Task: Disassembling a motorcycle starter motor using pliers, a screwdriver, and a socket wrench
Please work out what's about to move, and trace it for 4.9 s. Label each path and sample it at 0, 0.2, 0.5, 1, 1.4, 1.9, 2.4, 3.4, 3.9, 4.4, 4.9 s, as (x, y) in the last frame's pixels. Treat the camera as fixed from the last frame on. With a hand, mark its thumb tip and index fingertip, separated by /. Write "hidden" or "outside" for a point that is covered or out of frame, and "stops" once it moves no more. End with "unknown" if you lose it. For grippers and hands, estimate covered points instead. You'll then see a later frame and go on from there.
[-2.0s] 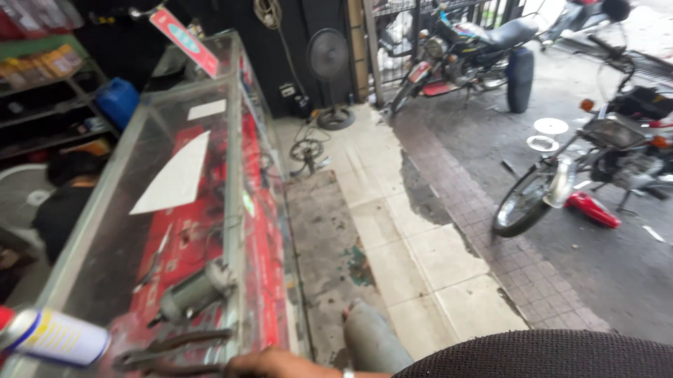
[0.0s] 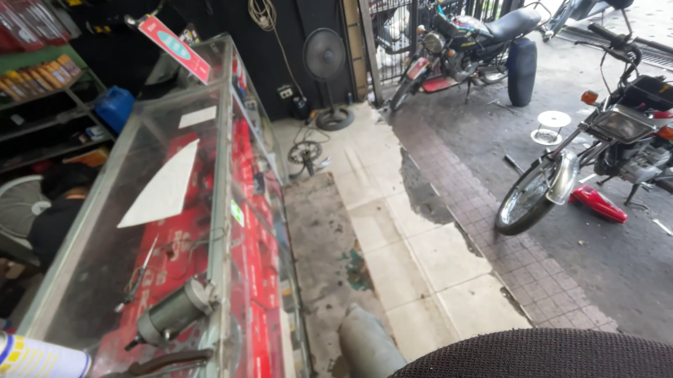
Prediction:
chrome sliding T-handle socket wrench: hidden hidden hidden hidden outside outside outside (281, 340) (286, 347) outside (281, 361)

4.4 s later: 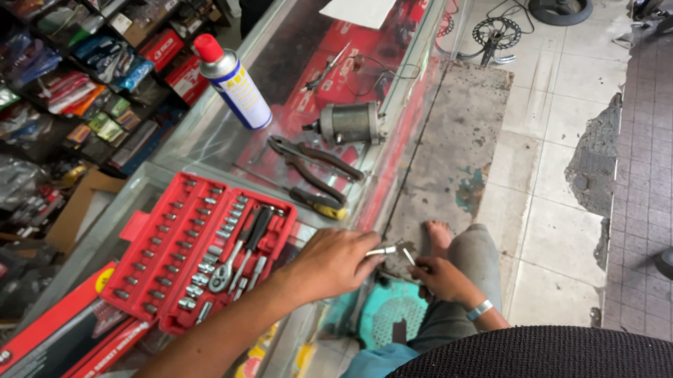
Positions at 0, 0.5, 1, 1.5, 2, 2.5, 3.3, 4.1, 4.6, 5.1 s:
grey cylindrical starter motor: (349, 123) (349, 123) (349, 123) (349, 123) (349, 123) (349, 123) (357, 119) (356, 132) (363, 131) (366, 128)
chrome sliding T-handle socket wrench: (412, 262) (419, 229) (413, 223) (414, 228) (422, 224) (420, 229) (442, 191) (414, 179) (415, 176) (420, 190)
small chrome bit socket: (384, 251) (392, 257) (401, 256) (409, 258) (417, 257) (411, 257) (410, 168) (387, 162) (389, 159) (389, 166)
left hand: (378, 259)/(371, 252) (385, 264)/(382, 257) (396, 264)/(397, 253) (402, 265)/(403, 255) (409, 262)/(417, 250) (410, 262)/(409, 257) (368, 97)/(354, 97) (383, 108)/(357, 120) (389, 104)/(365, 113) (389, 106)/(368, 110)
right hand: (407, 274)/(410, 279) (417, 242)/(408, 238) (408, 231)/(408, 224) (404, 227)/(406, 222) (429, 222)/(406, 225) (414, 227)/(411, 200) (439, 169)/(432, 177) (417, 159)/(403, 166) (416, 154)/(404, 162) (414, 163)/(393, 180)

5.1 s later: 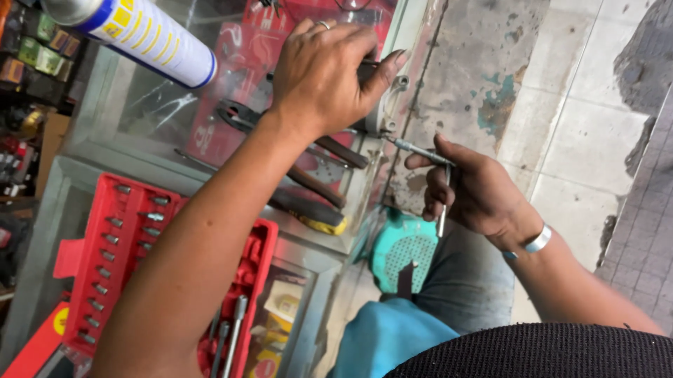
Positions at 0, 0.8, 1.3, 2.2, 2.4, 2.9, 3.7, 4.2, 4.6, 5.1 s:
grey cylindrical starter motor: (363, 100) (360, 100) (356, 94) (379, 102) (381, 99) (380, 100) (376, 103) stops
chrome sliding T-handle socket wrench: (447, 181) (442, 175) (448, 179) (457, 173) (451, 173) (445, 171) (462, 160) (485, 124) (484, 124) (473, 127)
small chrome bit socket: (401, 143) (403, 148) (403, 148) (411, 159) (412, 162) (411, 161) (429, 150) (437, 96) (433, 97) (432, 103)
left hand: (402, 60)/(364, 63) (395, 75)/(377, 52) (401, 117)/(370, 67) (408, 142)/(386, 71) (411, 135)/(387, 69) (407, 124)/(383, 70) (395, 151)/(382, 76) (402, 152)/(388, 75) (397, 153)/(384, 78) (398, 155)/(381, 79)
right hand: (438, 138)/(407, 164) (432, 143)/(420, 174) (425, 151)/(408, 173) (428, 152)/(442, 179) (429, 154)/(443, 182) (427, 151)/(442, 182) (444, 158)/(453, 164) (460, 98)/(445, 130) (455, 98)/(445, 135) (452, 106)/(436, 137)

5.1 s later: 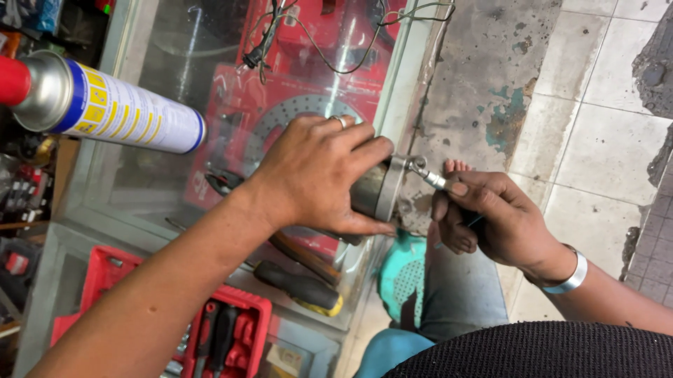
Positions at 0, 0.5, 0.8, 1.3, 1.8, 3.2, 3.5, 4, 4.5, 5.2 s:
chrome sliding T-handle socket wrench: (478, 210) (483, 198) (475, 183) (473, 189) (465, 184) (475, 166) (483, 174) (504, 206) (496, 212) (489, 219)
small chrome bit socket: (432, 180) (431, 175) (428, 173) (427, 175) (425, 172) (426, 166) (432, 163) (443, 166) (433, 170) (430, 174)
left hand: (396, 236)/(376, 153) (395, 233)/(371, 157) (397, 231)/(368, 159) (394, 234)/(367, 158) (393, 231)/(367, 157) (390, 233)/(366, 158) (395, 231)/(367, 154) (396, 230)/(383, 140) (397, 237)/(372, 152) (401, 233)/(373, 154)
right hand: (454, 186)/(437, 216) (454, 171)/(457, 214) (450, 176)/(465, 207) (436, 193)/(462, 202) (436, 191)/(421, 157) (437, 181)/(438, 157) (437, 165)/(442, 150) (471, 174)/(452, 198) (464, 174)/(443, 201) (451, 184)/(442, 217)

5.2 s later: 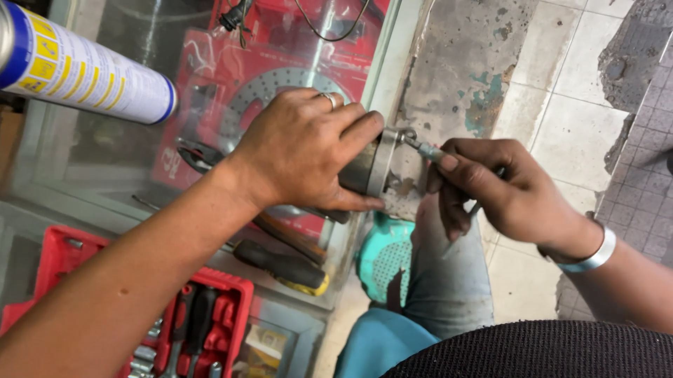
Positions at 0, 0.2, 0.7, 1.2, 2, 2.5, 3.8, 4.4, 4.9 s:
grey cylindrical starter motor: (362, 164) (362, 166) (364, 161) (357, 164) (341, 161) stops
chrome sliding T-handle socket wrench: (482, 195) (482, 198) (483, 189) (474, 139) (469, 260) (354, 375) outside outside outside
small chrome bit socket: (424, 150) (423, 150) (418, 141) (421, 142) (475, 205) (350, 276) hidden hidden hidden
black and yellow screwdriver: (268, 261) (268, 261) (268, 261) (268, 261) (268, 261) (268, 261) (268, 261) (283, 267) (417, 286)
left hand: (391, 211)/(365, 129) (391, 212)/(362, 131) (387, 206)/(358, 130) (382, 215)/(369, 107) (277, 185)/(296, 136) outside/(321, 377) outside/(53, 374) outside/(139, 335) (273, 348)/(265, 313)
right hand: (445, 160)/(434, 194) (444, 154)/(435, 194) (441, 144)/(437, 184) (435, 149)/(448, 133) (483, 226)/(458, 239) (358, 308)/(335, 301) outside/(153, 375) (307, 282)/(315, 253) (476, 299)/(491, 276)

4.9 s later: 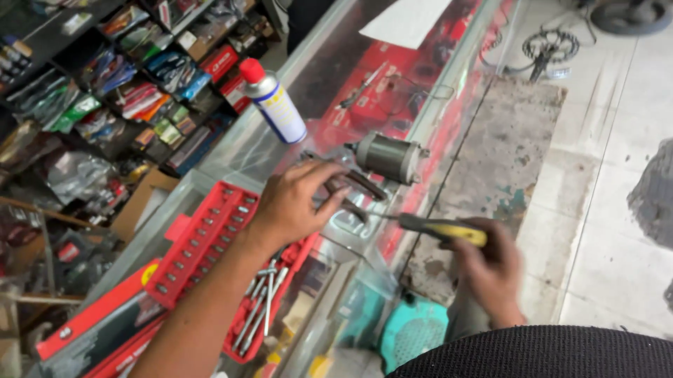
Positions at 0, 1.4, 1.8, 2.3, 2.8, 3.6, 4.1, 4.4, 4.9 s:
black and yellow screwdriver: (423, 226) (518, 219) (515, 218) (516, 219) (515, 217) (506, 228) (506, 230) (532, 223) (519, 200)
left hand: (344, 190)/(347, 169) (428, 158)/(399, 148) (428, 159)/(399, 149) (429, 159)/(398, 149) (429, 158)/(399, 148) (429, 159)/(400, 149) (428, 159)/(399, 150) (427, 170)/(410, 143) (425, 172)/(412, 144)
right hand: (461, 240)/(470, 224) (566, 232)/(559, 224) (564, 228)/(556, 223) (560, 218)/(545, 214) (547, 228)/(558, 202) (549, 232)/(541, 214) (539, 236)/(538, 224) (571, 231)/(563, 233) (560, 204)/(555, 212)

